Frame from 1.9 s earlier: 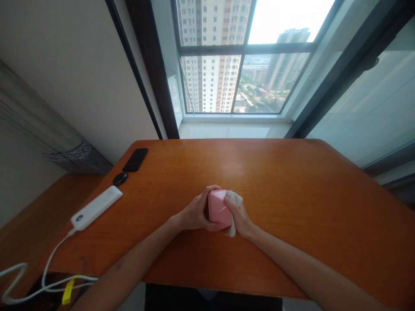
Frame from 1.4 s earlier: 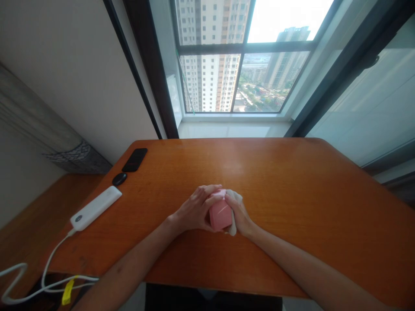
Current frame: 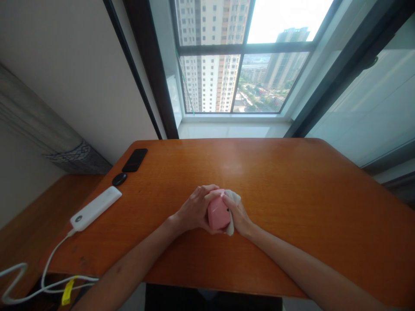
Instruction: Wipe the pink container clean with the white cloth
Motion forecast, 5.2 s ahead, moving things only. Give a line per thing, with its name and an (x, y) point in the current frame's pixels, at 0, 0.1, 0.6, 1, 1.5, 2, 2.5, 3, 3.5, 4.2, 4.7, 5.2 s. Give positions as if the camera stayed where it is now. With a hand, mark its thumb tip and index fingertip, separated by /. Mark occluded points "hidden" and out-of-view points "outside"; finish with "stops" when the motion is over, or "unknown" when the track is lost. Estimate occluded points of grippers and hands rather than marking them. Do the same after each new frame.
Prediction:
left hand: (221, 231)/(220, 193) (222, 231)/(220, 192) (222, 229)/(217, 189) (221, 234)/(221, 193) (222, 236)/(219, 191) (222, 229)/(215, 185) (221, 235)/(220, 190) (223, 229)/(217, 189) (221, 237)/(221, 189) (219, 232)/(219, 190) (222, 231)/(217, 188) (222, 243)/(216, 186)
right hand: (221, 194)/(221, 204) (222, 194)/(220, 203) (221, 195)/(219, 204) (223, 194)/(218, 201) (225, 191)/(220, 202) (222, 195)/(222, 206) (223, 191)/(222, 203) (221, 196)/(221, 208) (226, 196)/(225, 205) (220, 205)/(226, 212) (214, 210)/(219, 213) (220, 200)/(219, 208)

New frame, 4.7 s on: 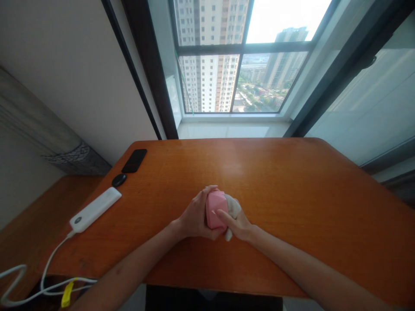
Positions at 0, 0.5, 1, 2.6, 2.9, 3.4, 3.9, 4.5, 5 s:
left hand: (222, 232)/(216, 188) (222, 243)/(216, 186) (225, 232)/(218, 190) (222, 239)/(219, 193) (222, 235)/(217, 189) (222, 232)/(223, 199) (219, 239)/(215, 187) (219, 234)/(217, 191) (219, 235)/(217, 191)
right hand: (214, 211)/(219, 213) (219, 201)/(219, 208) (220, 203)/(218, 208) unknown

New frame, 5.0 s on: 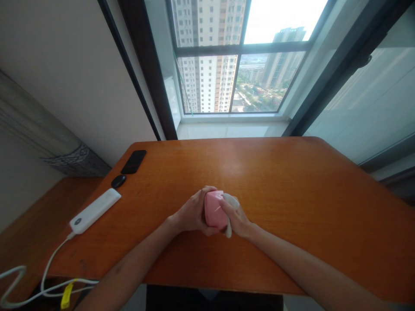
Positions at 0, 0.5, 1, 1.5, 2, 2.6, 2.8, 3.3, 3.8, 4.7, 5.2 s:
left hand: (218, 234)/(216, 191) (215, 243)/(217, 192) (219, 234)/(216, 192) (218, 235)/(218, 192) (220, 232)/(216, 188) (221, 227)/(217, 192) (220, 237)/(217, 188) (222, 230)/(218, 191) (219, 222)/(216, 188) (220, 217)/(216, 187) (221, 232)/(218, 190)

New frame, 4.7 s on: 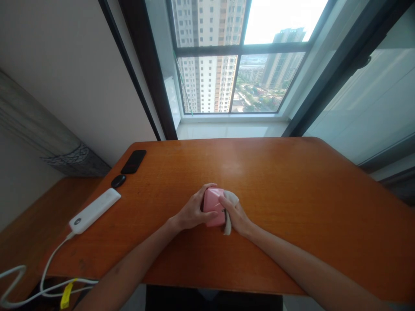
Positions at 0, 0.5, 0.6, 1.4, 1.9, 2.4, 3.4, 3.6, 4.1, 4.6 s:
left hand: (220, 216)/(216, 187) (221, 232)/(218, 190) (222, 226)/(217, 189) (221, 231)/(219, 192) (220, 233)/(216, 186) (221, 223)/(216, 188) (221, 213)/(216, 189) (219, 219)/(214, 184) (222, 229)/(218, 189) (219, 235)/(219, 191)

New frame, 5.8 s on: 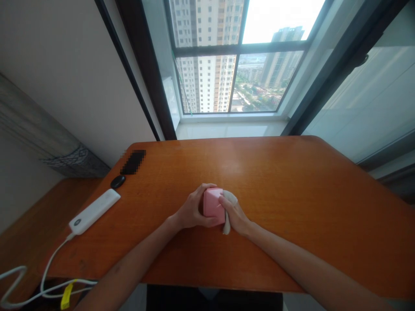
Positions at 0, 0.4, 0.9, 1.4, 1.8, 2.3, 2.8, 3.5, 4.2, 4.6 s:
left hand: (219, 224)/(216, 188) (217, 235)/(219, 192) (217, 210)/(216, 188) (217, 232)/(218, 192) (220, 219)/(215, 187) (217, 232)/(218, 191) (217, 232)/(214, 184) (215, 212)/(215, 186) (219, 220)/(215, 188) (214, 235)/(215, 188)

